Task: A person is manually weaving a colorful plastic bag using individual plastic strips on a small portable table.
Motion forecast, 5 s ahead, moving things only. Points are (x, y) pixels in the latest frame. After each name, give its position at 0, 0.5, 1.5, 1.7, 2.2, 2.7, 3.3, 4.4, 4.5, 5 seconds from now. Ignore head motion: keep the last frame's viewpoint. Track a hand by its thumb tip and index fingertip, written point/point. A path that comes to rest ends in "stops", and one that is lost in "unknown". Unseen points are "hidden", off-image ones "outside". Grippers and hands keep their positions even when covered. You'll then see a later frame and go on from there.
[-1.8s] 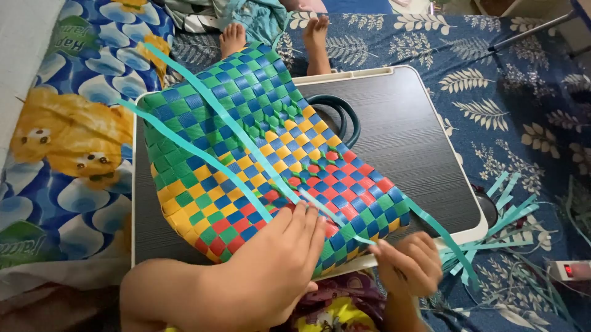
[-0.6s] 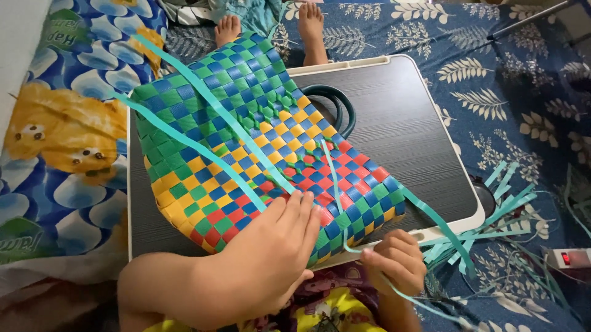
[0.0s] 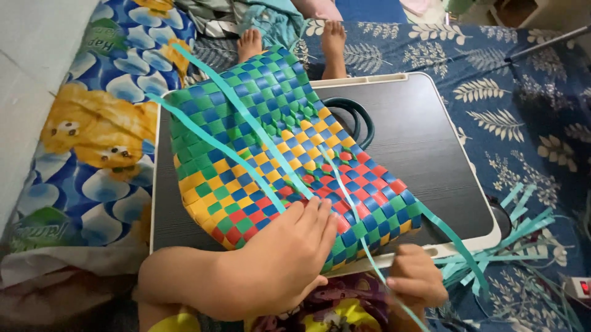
narrow turquoise plastic strip: (364, 243) (364, 239) (354, 219) (355, 222) (354, 216) (353, 212) (344, 196) (339, 196) (339, 197) (335, 185)
left hand: (330, 283)/(336, 217) (329, 277)/(335, 214) (329, 280)/(336, 215) (329, 280)/(335, 214) (328, 276)/(335, 214) (329, 276)/(334, 213) (330, 277)/(334, 213) (323, 283)/(332, 218) (324, 285)/(333, 217) (344, 228)/(365, 217)
right hand: (388, 297)/(386, 283) (377, 260)/(380, 256) (364, 242)/(367, 236) (383, 270)/(378, 262) (366, 243)/(366, 237) (379, 251)/(384, 253) (378, 269)/(382, 268) (390, 279)/(388, 276) (387, 275)/(382, 266) (373, 278)/(373, 274)

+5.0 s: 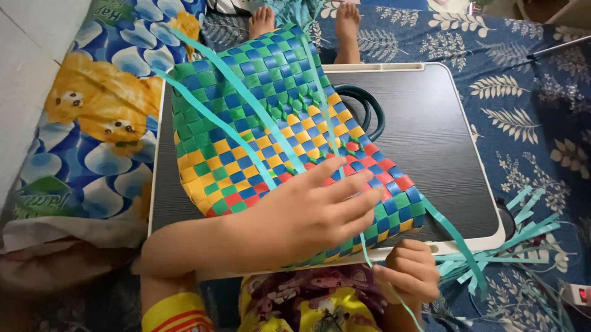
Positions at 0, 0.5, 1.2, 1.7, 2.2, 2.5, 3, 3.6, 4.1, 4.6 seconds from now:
narrow turquoise plastic strip: (342, 175) (289, 148) (274, 129) (278, 140) (285, 150) (282, 141) (284, 131) (291, 121) (301, 111) (291, 110)
left hand: (347, 219)/(371, 210) (345, 188)/(339, 202) (306, 169)/(297, 194) (299, 169)/(304, 182) (271, 128)/(281, 152) (276, 127)/(272, 144) (263, 108)/(272, 133) (245, 88)/(269, 108) (256, 68)/(281, 83) (245, 78)/(266, 92)
right hand: (373, 272)/(373, 268) (370, 256)/(388, 242) (363, 245)/(379, 223) (363, 245)/(378, 222) (363, 243)/(378, 223) (369, 255)/(378, 224) (372, 238)/(378, 225) stops

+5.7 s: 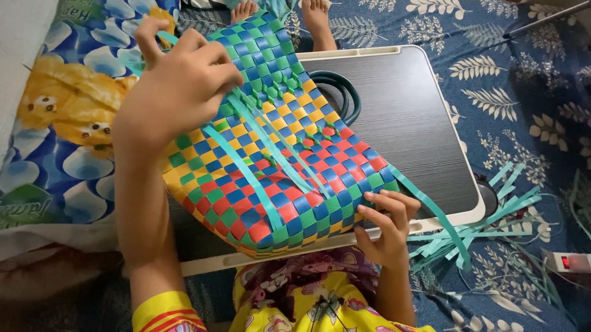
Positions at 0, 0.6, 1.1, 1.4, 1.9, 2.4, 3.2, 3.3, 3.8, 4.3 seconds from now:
wide turquoise plastic strip: (439, 214) (444, 221) (429, 199) (416, 211) (394, 215) (364, 228) (360, 233) (350, 222) (266, 201) (272, 264)
left hand: (221, 77)/(231, 89) (189, 91)/(185, 58) (193, 96)/(190, 64) (201, 104)/(196, 72) (215, 126)/(218, 100) (280, 195)/(290, 170) (323, 215)/(297, 215) (316, 194)/(291, 190) (186, 117)/(179, 131) (230, 175)/(217, 171)
right hand: (357, 225)/(361, 208) (401, 204)/(409, 173) (422, 187)/(429, 179) (404, 201)/(412, 189) (382, 208)/(388, 201) (360, 226)/(361, 222) (355, 229)/(365, 226) (354, 231)/(369, 226) (329, 267)/(330, 254) (328, 265)/(317, 262)

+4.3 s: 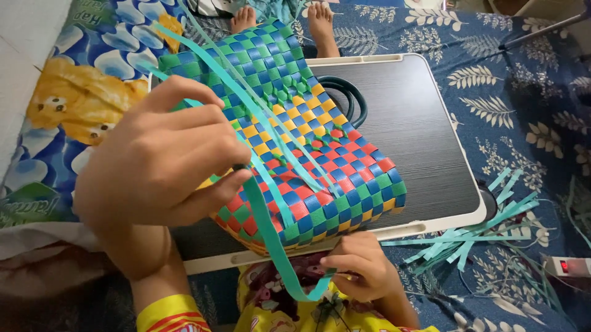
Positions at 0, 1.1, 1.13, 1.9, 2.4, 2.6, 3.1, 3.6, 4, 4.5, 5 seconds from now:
wide turquoise plastic strip: (282, 263) (309, 254) (309, 254) (360, 299) (376, 293) (391, 292) (391, 301) (406, 286) (407, 284) (406, 284) (396, 283)
left hand: (248, 174)/(234, 170) (282, 205)/(244, 214) (282, 208)/(245, 219) (342, 237)/(320, 243) (348, 226)/(330, 232) (349, 231)/(329, 237) (354, 242)/(331, 251) (340, 255)/(342, 201) (329, 214)/(333, 162) (329, 212)/(331, 165) (328, 211)/(331, 167)
right hand: (333, 266)/(322, 263) (323, 286)/(319, 269) (325, 283)/(319, 268) (391, 283)/(370, 286) (362, 299)/(353, 261) (383, 303)/(365, 265) (366, 284)/(357, 265) (382, 238)/(380, 237) (376, 233)/(371, 229) (369, 234)/(364, 227) (359, 226)/(359, 216)

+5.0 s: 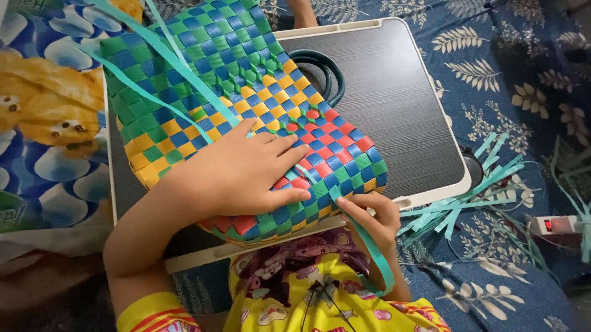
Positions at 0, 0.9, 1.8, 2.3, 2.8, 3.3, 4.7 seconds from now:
wide turquoise plastic strip: (382, 264) (362, 273) (368, 265) (369, 261) (368, 263) (368, 254) (364, 238)
right hand: (343, 209)/(342, 198) (335, 218)/(336, 211) (342, 214)/(340, 208) (344, 203)/(341, 196) (344, 224)/(345, 217) (340, 212)/(341, 201) (346, 215)/(345, 201)

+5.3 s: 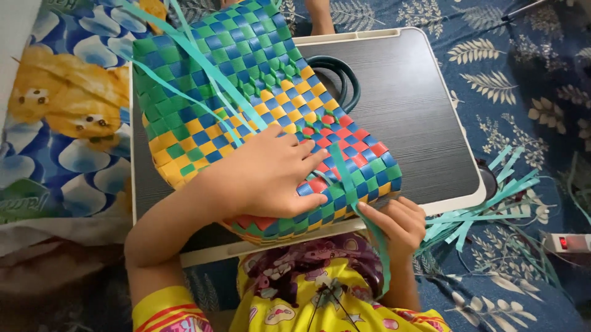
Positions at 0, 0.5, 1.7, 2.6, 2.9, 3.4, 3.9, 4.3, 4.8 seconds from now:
wide turquoise plastic strip: (377, 235) (382, 234) (346, 170) (280, 86) (278, 89) (295, 84) (243, 104) (239, 117) (244, 109)
left hand: (327, 201)/(325, 153) (327, 199)/(323, 154) (323, 198)/(315, 161) (334, 200)/(311, 171) (341, 187)/(313, 176) (340, 187)/(339, 166) (328, 184)/(342, 166) (326, 177)/(326, 170) (331, 162)/(331, 167)
right hand: (366, 213)/(362, 203) (376, 226)/(375, 219) (380, 196)/(375, 191) (253, 60)/(264, 57) (313, 61)/(306, 77) (327, 104)/(328, 96) (326, 107)/(323, 101) stops

